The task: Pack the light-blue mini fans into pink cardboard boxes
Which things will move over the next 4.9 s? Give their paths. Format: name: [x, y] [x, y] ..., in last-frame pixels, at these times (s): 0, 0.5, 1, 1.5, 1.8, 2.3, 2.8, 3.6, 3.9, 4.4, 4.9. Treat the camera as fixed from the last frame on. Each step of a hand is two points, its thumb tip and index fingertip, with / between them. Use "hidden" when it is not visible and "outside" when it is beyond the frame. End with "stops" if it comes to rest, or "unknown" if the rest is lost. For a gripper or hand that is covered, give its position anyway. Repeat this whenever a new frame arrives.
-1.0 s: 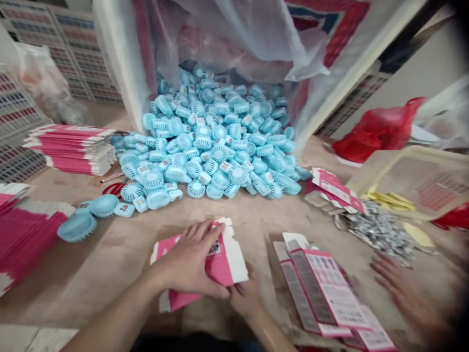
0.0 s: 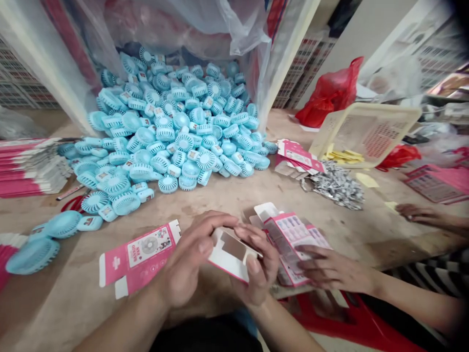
pink cardboard box: [233, 254] [219, 246] [187, 227] [204, 246] [204, 244] [204, 255] [298, 235] [294, 233] stops
pink cardboard box: [141, 257] [141, 257] [141, 257] [141, 257] [141, 257] [141, 257] [141, 257] [235, 259] [238, 257] [239, 250] [226, 254]
light-blue mini fan: [130, 201] [130, 201] [130, 201] [130, 201] [160, 200] [200, 256] hidden hidden hidden hidden hidden
left hand: [220, 240]/[234, 220] [218, 239]/[217, 223] [187, 237]/[180, 221] [161, 213]/[167, 204] [160, 193]/[157, 176] [201, 259]/[199, 222] unknown
right hand: [252, 258]/[254, 237] [230, 255]/[242, 236] [224, 262]/[230, 237] [203, 272]/[209, 244] [201, 270]/[205, 247] [202, 272]/[203, 249] [273, 256]/[259, 246] [258, 263]/[242, 240] [254, 244]/[241, 229] [253, 252]/[243, 236] [235, 258]/[235, 237]

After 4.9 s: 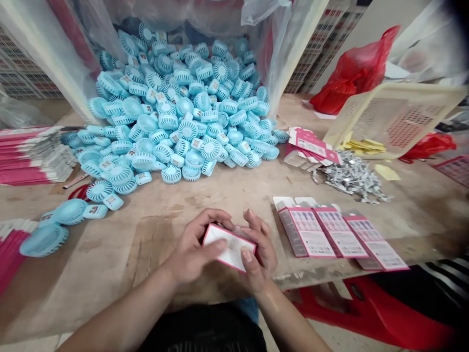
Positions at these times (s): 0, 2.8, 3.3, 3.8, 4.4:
pink cardboard box: [229, 247] [286, 227] hidden hidden [289, 234]
pink cardboard box: hidden hidden outside outside [186, 304]
left hand: [222, 230]/[224, 219] [279, 230]/[279, 219] outside unknown
right hand: [239, 251]/[239, 230] [284, 244]/[272, 231] unknown

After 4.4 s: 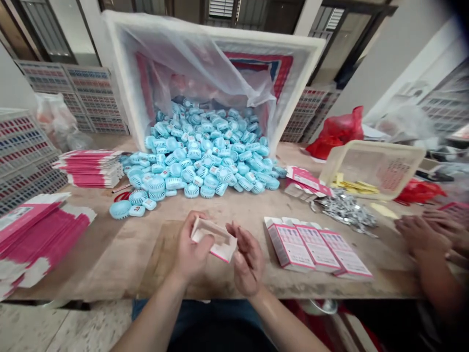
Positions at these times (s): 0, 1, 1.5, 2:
pink cardboard box: [214, 240] [221, 219] [214, 219] [209, 243]
left hand: [218, 236]/[210, 229] [222, 224]/[224, 218] [200, 215]/[211, 220] unknown
right hand: [240, 256]/[244, 232] [227, 231]/[230, 212] [220, 233]/[228, 211] [211, 267]/[214, 242]

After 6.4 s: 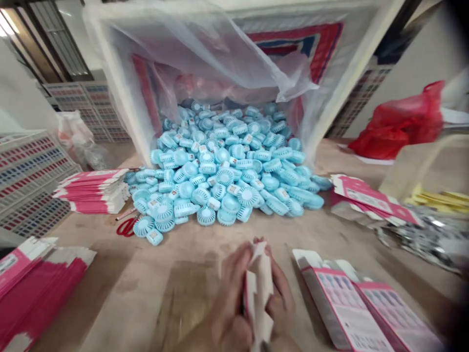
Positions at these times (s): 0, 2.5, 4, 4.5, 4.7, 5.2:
pink cardboard box: [258, 293] [214, 294] hidden [352, 316] stops
pink cardboard box: hidden hidden outside [224, 305] [229, 321] [234, 322]
light-blue mini fan: [147, 229] [207, 301] hidden hidden hidden hidden
left hand: [276, 341]/[250, 246] [196, 314]/[215, 302] [27, 264]/[14, 226] [247, 344]/[211, 258] [246, 336]/[205, 275] [243, 324]/[231, 279]
right hand: [266, 279]/[258, 253] [207, 331]/[210, 294] unknown

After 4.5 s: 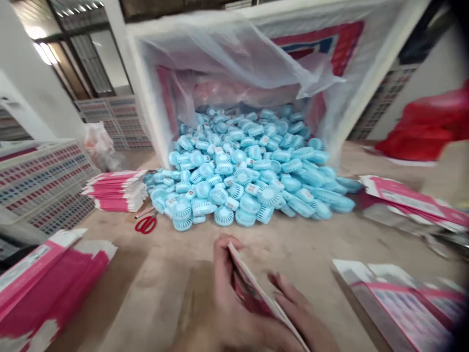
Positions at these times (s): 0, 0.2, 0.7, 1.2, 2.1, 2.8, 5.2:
pink cardboard box: [262, 298] [266, 317] [271, 320] [284, 318] [251, 331] [262, 310] [412, 337]
left hand: [298, 340]/[241, 250] [293, 333]/[237, 265] [286, 321]/[267, 272] [290, 323]/[309, 325] [247, 306]/[246, 285] [247, 309]/[253, 265] [327, 334]/[265, 266]

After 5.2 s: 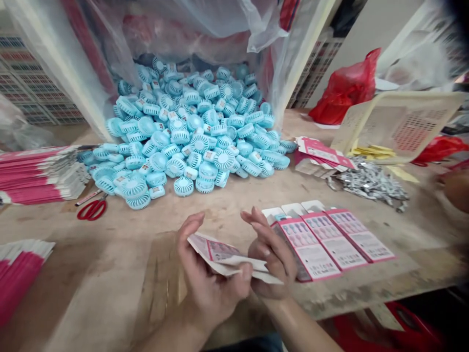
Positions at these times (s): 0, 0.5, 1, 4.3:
pink cardboard box: [229, 259] [252, 267] [235, 250] [222, 250]
right hand: [265, 252]/[256, 230] [253, 233]/[240, 212] unknown

